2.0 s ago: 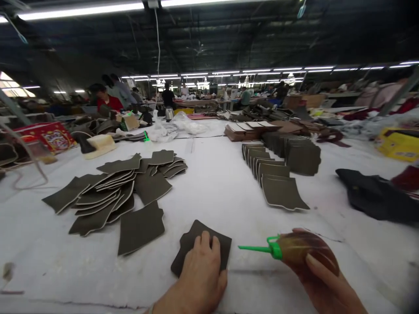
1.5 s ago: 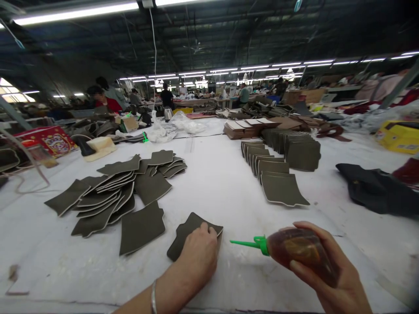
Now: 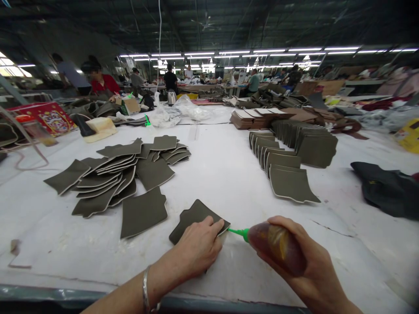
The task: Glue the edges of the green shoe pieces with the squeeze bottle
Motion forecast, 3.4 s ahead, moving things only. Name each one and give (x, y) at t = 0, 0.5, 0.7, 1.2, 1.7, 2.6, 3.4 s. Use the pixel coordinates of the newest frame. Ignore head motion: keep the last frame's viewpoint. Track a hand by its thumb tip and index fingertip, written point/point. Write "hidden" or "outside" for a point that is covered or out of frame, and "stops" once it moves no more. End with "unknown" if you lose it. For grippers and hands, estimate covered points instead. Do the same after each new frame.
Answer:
glue squeeze bottle with green nozzle: (275, 245) (277, 238) (273, 246) (276, 247) (273, 258) (268, 269) (279, 245)
right hand: (263, 245)/(270, 222) (266, 239)/(274, 218) (265, 243)/(271, 221) (265, 250)/(272, 228) (262, 262)/(268, 237) (262, 264)/(268, 238) (272, 247)/(279, 227)

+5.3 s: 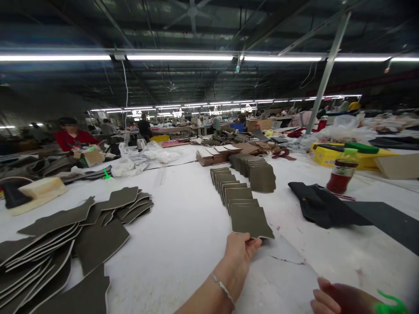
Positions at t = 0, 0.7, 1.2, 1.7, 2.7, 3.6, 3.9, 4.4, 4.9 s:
glue squeeze bottle with green nozzle: hidden hidden hidden (252, 288) hidden (196, 287) (197, 283) (199, 292) (199, 305)
dark green shoe piece: (250, 222) (232, 227) stops
dark green shoe piece: (80, 297) outside outside (145, 310) (137, 300) (138, 302) (138, 302) (139, 306) (138, 307)
left hand: (251, 235)/(250, 233) outside/(84, 289) outside outside/(165, 294) outside/(157, 310) outside/(168, 293) outside/(170, 289) outside/(168, 287) outside/(166, 286)

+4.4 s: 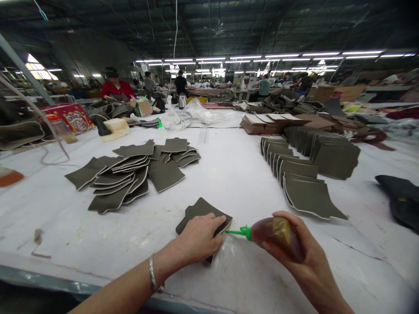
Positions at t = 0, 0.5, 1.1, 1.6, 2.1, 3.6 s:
glue squeeze bottle with green nozzle: (276, 236) (273, 245) (272, 251) (274, 256) (274, 258) (283, 239)
right hand: (266, 236)/(275, 216) (264, 249)/(271, 225) (263, 256)/(269, 232) (264, 262)/(269, 234) (264, 264)/(271, 235) (281, 239)/(279, 221)

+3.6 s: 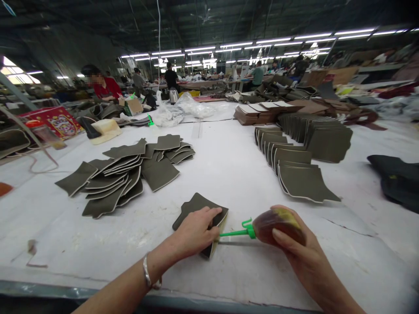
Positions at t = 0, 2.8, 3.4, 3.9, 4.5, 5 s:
glue squeeze bottle with green nozzle: (278, 228) hidden (309, 233) (265, 220) (243, 220) (247, 215)
dark green shoe piece: (201, 221) (316, 190) stops
dark green shoe piece: (160, 173) (187, 212) (186, 209) (186, 216) stops
left hand: (214, 228)/(224, 211) (200, 229)/(200, 218) (203, 227)/(203, 216) (198, 223)/(213, 207) stops

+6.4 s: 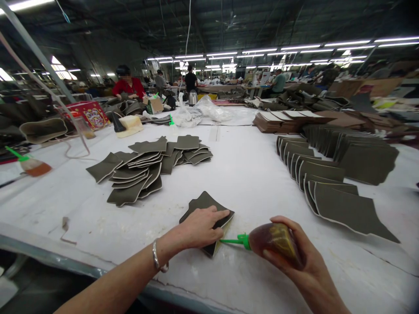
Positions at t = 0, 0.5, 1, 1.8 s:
right hand: (264, 248)/(270, 224) (265, 250)/(271, 227) (271, 241)/(278, 220) (273, 241)/(282, 220)

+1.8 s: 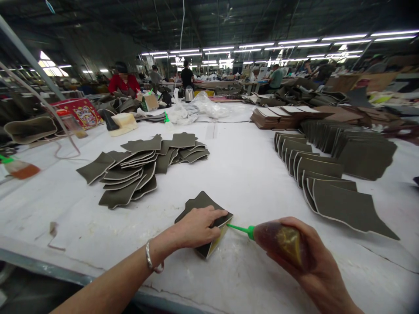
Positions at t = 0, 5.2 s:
glue squeeze bottle with green nozzle: (280, 243) (406, 310)
dark green shoe piece: (204, 222) (384, 219)
dark green shoe piece: (183, 140) (230, 245)
left hand: (215, 230)/(230, 214) (231, 259)/(230, 231)
right hand: (272, 243)/(281, 220) (416, 309)/(389, 270)

